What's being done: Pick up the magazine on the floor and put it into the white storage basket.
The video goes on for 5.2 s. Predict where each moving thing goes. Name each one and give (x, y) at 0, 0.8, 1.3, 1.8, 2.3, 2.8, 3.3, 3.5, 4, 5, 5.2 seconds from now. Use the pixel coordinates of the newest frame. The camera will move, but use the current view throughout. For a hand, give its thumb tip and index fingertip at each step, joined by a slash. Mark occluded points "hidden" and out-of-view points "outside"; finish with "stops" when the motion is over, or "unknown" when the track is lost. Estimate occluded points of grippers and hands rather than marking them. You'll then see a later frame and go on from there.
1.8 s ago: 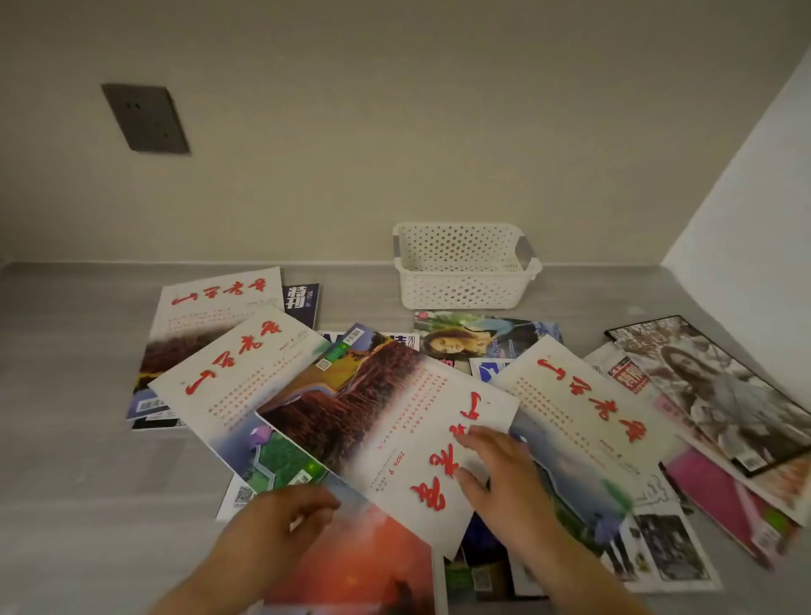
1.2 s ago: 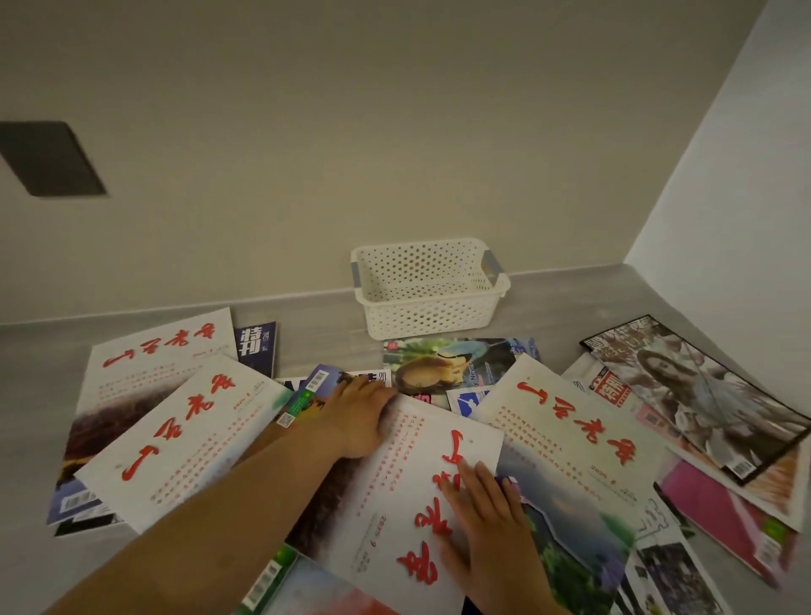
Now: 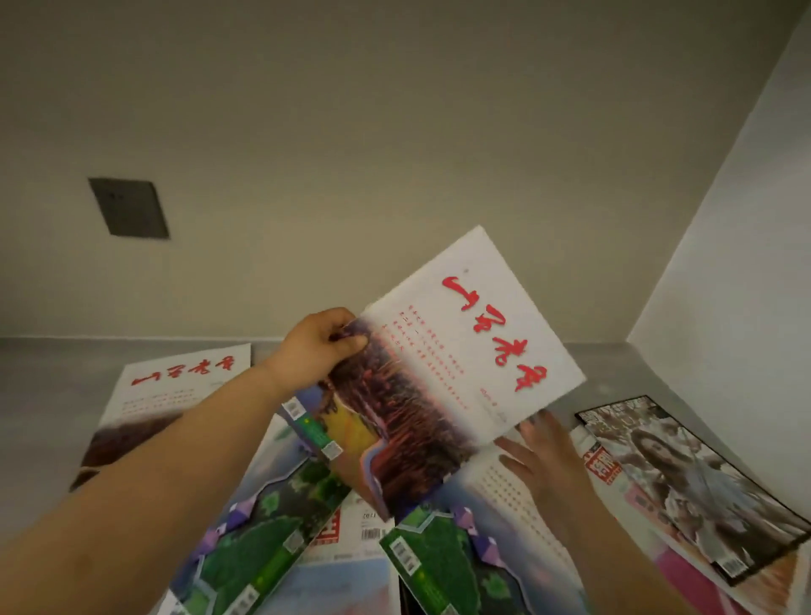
white magazine with red title and autumn forest cover: (431, 374) (449, 237) (432, 277) (431, 276) (434, 274) (433, 279) (433, 279) (433, 279) (433, 279) hidden hidden
white magazine with red title and green landscape cover: (494, 539) (494, 539) (494, 539) (494, 539) (494, 539) (494, 539) (564, 513) (571, 539) (583, 548) (500, 241) (471, 234)
left hand: (365, 336)/(362, 340) (388, 262)/(388, 256) (381, 297)/(380, 290) (378, 289)/(376, 287) (381, 288)/(373, 288) (377, 324)/(370, 327) (479, 501)/(468, 459) (474, 496)/(469, 466) (485, 486)/(502, 474) (412, 270)/(408, 253) (399, 261)/(395, 250)
right hand: (513, 426)/(519, 403) (491, 273)/(485, 266) (472, 301)/(466, 290) (477, 297)/(472, 293) (477, 286)/(480, 288) (515, 324)/(514, 317) (558, 505)/(574, 471) (562, 507)/(574, 471) (562, 510)/(580, 471) (527, 276)/(523, 263) (501, 266)/(498, 257)

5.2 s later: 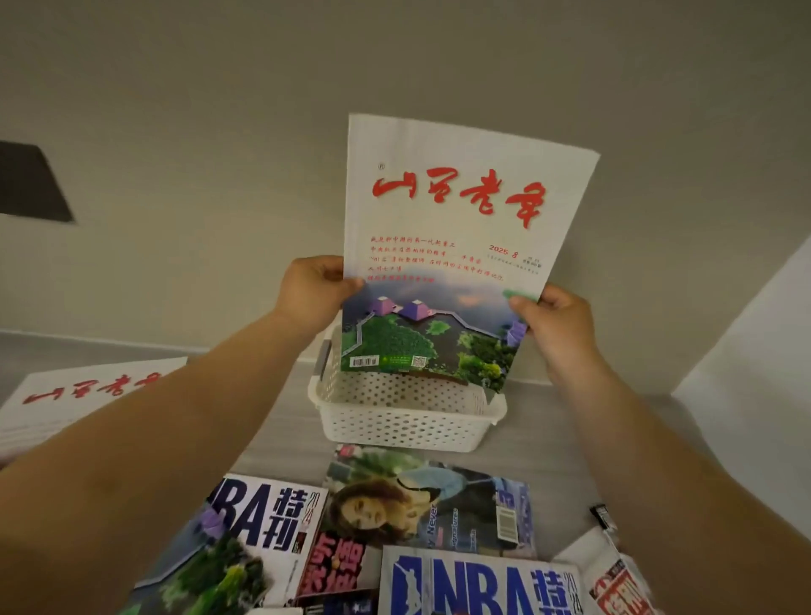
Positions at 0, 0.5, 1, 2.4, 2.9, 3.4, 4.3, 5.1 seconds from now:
white magazine with red title and green landscape cover: (450, 260) (424, 295) (426, 296) (419, 302) (419, 302) (419, 302) (419, 302) hidden
white NBA magazine with four players: (479, 593) (479, 593) (479, 593) (479, 593) outside outside (463, 239) (419, 297)
left hand: (359, 280)/(358, 261) (354, 307)/(353, 300) (347, 301)/(338, 293) (348, 466)/(358, 452) outside/(413, 560) outside (347, 260)/(346, 234) (341, 306)/(341, 293)
right hand: (508, 298)/(506, 284) (471, 312)/(471, 304) (478, 321)/(485, 314) (527, 499)/(527, 474) outside outside (527, 290)/(523, 276) (471, 327)/(469, 325)

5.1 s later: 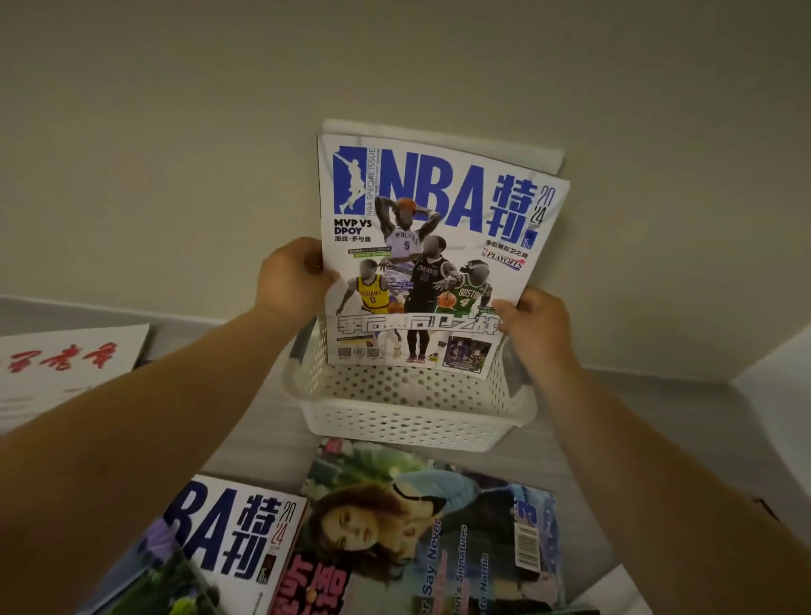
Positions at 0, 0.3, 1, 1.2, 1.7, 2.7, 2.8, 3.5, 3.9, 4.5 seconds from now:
dark NBA magazine with green court cover: outside outside outside outside outside outside outside outside (484, 303) (452, 251)
left hand: (328, 268)/(329, 251) (334, 267)/(332, 248) (336, 255)/(326, 270) (330, 273)/(312, 270) outside outside outside outside (267, 285)/(282, 268) (320, 214)/(327, 194)
right hand: (495, 299)/(492, 296) (506, 285)/(513, 276) (526, 268)/(521, 266) (527, 277)/(525, 272) outside/(462, 563) outside outside (673, 493)/(689, 501) (638, 306)/(676, 306) (524, 293)/(543, 291)

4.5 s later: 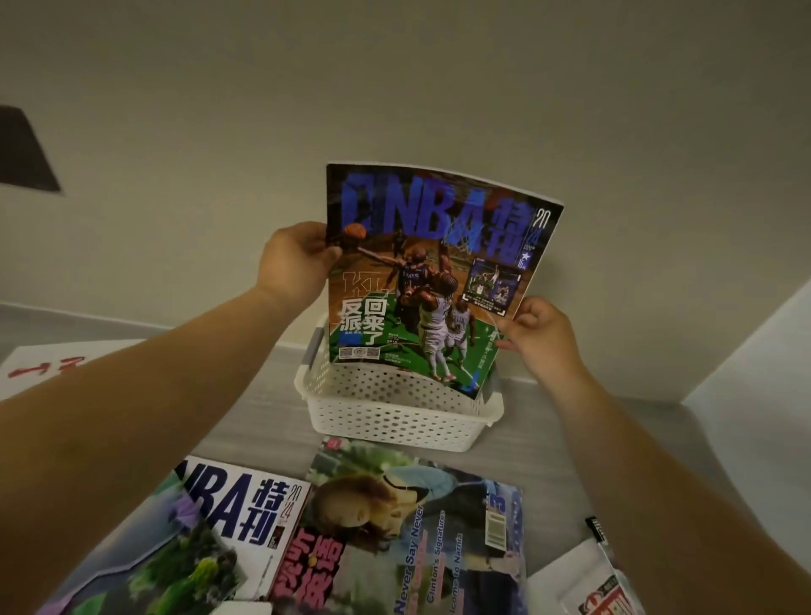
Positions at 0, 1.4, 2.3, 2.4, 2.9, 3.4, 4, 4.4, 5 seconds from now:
dark NBA magazine with green court cover: (431, 279) (419, 287) (495, 257) stops
magazine with pink title and woman in blue: (405, 539) (405, 539) (404, 561) (403, 563) outside outside (427, 323) (418, 274) (401, 301)
left hand: (333, 249)/(339, 235) (347, 304)/(337, 292) outside/(190, 592) outside/(187, 596) outside/(347, 605) (321, 585)/(340, 561) (312, 271)/(336, 253) (344, 241)/(360, 230) (336, 272)/(340, 272)
right hand: (490, 313)/(501, 311) (469, 321)/(478, 309) outside/(391, 566) outside/(396, 562) outside (452, 573)/(482, 501) (486, 349)/(487, 337) (469, 305)/(466, 292) (455, 312)/(460, 319)

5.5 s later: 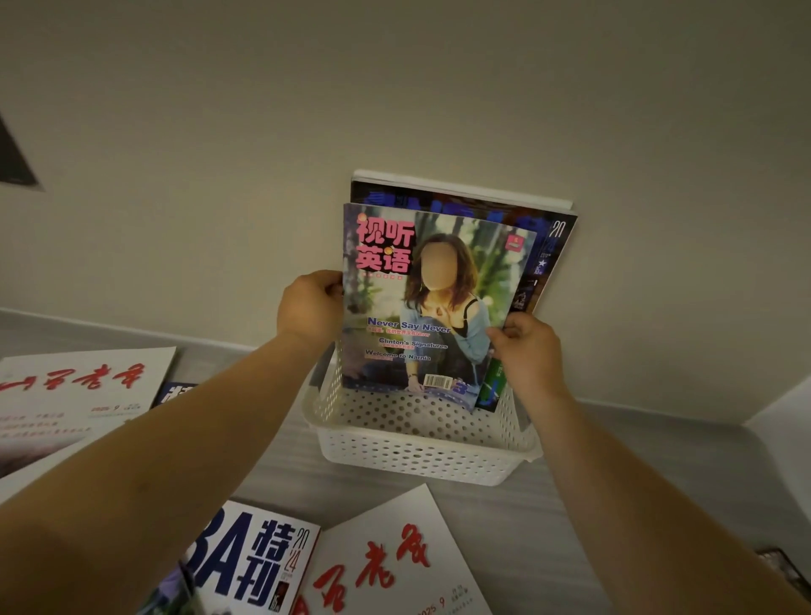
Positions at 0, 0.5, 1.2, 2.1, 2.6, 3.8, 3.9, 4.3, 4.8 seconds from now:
magazine with pink title and woman in blue: (428, 308) (431, 332) (431, 332) (431, 332) (431, 332) hidden hidden hidden hidden
white magazine with red title and autumn forest cover: (393, 568) (393, 568) outside outside (535, 575) (452, 313) (453, 311) (449, 306) (443, 302)
left hand: (328, 284)/(346, 277) (306, 325)/(308, 304) outside outside outside/(367, 557) (363, 323)/(359, 317) (359, 318)/(356, 304) (344, 310)/(346, 290) (348, 296)/(344, 301)
right hand: (489, 329)/(490, 336) (507, 347)/(516, 326) outside outside (691, 546)/(669, 513) (530, 331)/(520, 317) (533, 329)/(525, 314) (524, 332)/(520, 330) (514, 333)/(521, 328)

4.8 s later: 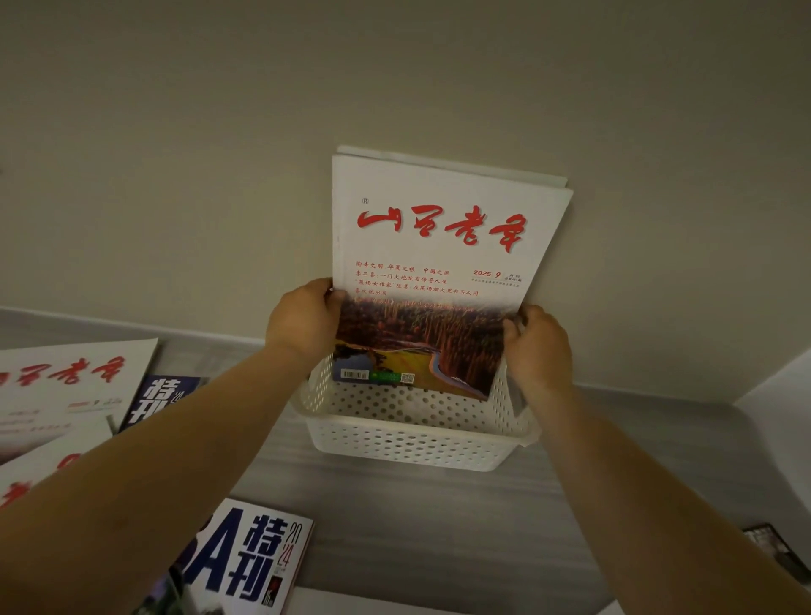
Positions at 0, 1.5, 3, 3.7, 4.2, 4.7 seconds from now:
white magazine with red title and autumn forest cover: (435, 285) (451, 392) stops
white magazine with red title and purple night cover: (355, 606) outside (452, 208) (435, 292) (436, 277) (435, 272)
left hand: (336, 282)/(333, 287) outside (328, 174)/(332, 147) (353, 280)/(353, 263) (344, 285)/(346, 260) (346, 280)/(345, 263)
right hand: (508, 318)/(515, 312) outside (569, 248)/(555, 230) (509, 317)/(504, 309) (507, 311)/(503, 316) (484, 327)/(513, 306)

